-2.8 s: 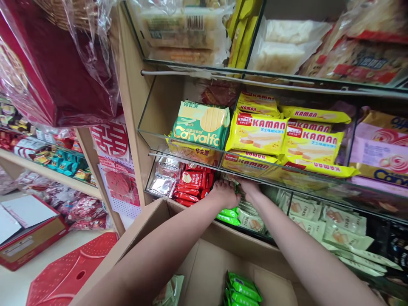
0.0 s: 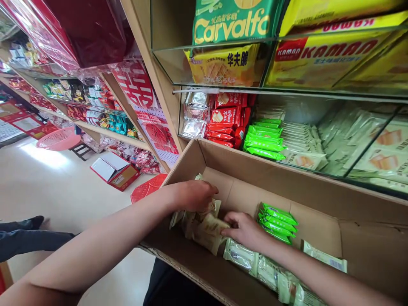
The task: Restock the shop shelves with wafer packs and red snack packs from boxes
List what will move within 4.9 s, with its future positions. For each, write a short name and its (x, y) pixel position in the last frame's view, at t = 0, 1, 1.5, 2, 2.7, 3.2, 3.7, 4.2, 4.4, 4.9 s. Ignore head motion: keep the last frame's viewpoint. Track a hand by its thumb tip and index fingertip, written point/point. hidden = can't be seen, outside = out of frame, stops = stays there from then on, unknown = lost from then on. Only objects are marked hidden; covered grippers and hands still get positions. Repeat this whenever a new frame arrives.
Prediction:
pale green wafer pack: (212, 229) (268, 188) (301, 119) hidden hidden hidden hidden hidden hidden hidden
left hand: (213, 202)/(219, 198) (258, 168)/(240, 170) (277, 127)/(272, 123) (288, 122)/(269, 116) (290, 122)/(281, 118) (261, 145)/(267, 139) (241, 163)/(254, 162) (235, 166)/(247, 166) (236, 172)/(248, 175) (269, 204)/(284, 187)
right hand: (220, 232)/(222, 229) (312, 183)/(308, 180) (311, 120)/(315, 118) (277, 107)/(277, 103) unknown

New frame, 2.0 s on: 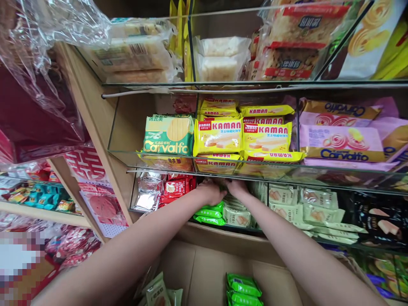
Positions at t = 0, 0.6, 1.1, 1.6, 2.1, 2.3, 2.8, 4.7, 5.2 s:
left hand: (228, 193)/(217, 185) (227, 195)/(223, 189) (210, 220)/(216, 211) (192, 249)/(203, 245) (187, 254)/(199, 250) (190, 259)/(202, 258) (219, 299)/(231, 269) (172, 221)/(174, 209) (172, 220)/(174, 210)

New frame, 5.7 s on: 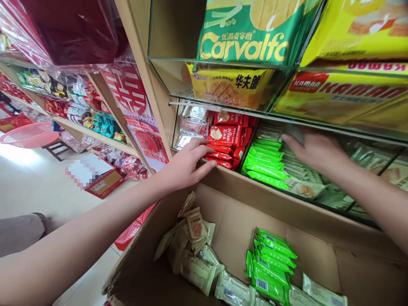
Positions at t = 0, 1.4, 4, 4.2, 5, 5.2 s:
pale green wafer pack: (196, 227) (300, 197) hidden hidden hidden hidden
left hand: (215, 164)/(217, 154) (322, 178)/(304, 204) (230, 154)/(218, 165) (230, 154)/(219, 165) (230, 156)/(220, 167) (228, 157)/(218, 167)

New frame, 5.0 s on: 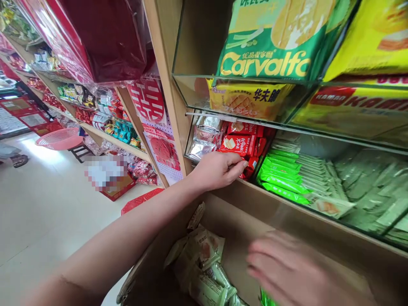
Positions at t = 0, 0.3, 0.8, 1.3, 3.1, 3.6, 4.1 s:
pale green wafer pack: (196, 215) (200, 209) (211, 236) (362, 224) hidden hidden hidden
left hand: (245, 165)/(233, 175) (243, 165)/(231, 175) (245, 165)/(233, 176) (367, 241)/(346, 234) (252, 162)/(247, 168) (252, 163)/(247, 168) (252, 166)/(248, 171)
right hand: (264, 257)/(275, 257) (196, 219)/(198, 202) (221, 232)/(220, 227) (386, 227)/(366, 224) unknown

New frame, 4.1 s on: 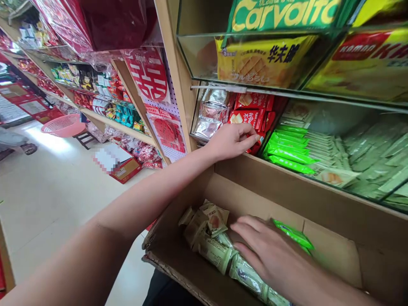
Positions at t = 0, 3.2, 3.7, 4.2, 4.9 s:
left hand: (259, 137)/(254, 143) (252, 135)/(239, 146) (253, 135)/(239, 147) (253, 136)/(239, 147) (249, 140)/(236, 149)

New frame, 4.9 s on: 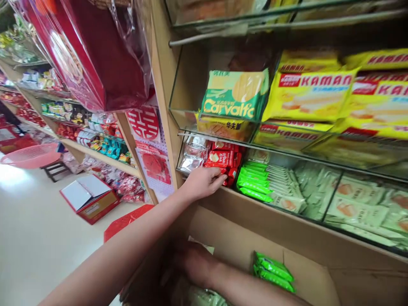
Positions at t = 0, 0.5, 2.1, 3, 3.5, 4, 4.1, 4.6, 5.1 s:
pale green wafer pack: (203, 247) (203, 247) (203, 247) (202, 248) (242, 243) (269, 225) (273, 219) (271, 158) (261, 155)
left hand: (226, 177)/(217, 184) (270, 179)/(281, 213) (262, 227)/(274, 229) (232, 226)/(236, 222) (234, 256)/(233, 249) (272, 235)/(257, 225) (274, 232)/(262, 223) (262, 233)/(264, 230) (255, 233)/(260, 230)
right hand: (178, 263)/(175, 265) (308, 230)/(304, 224) (266, 153)/(267, 153) (210, 263)/(209, 245) (247, 250)/(245, 241) (279, 243)/(271, 233) (289, 234)/(282, 230) (280, 163)/(292, 165) (262, 160)/(269, 160)

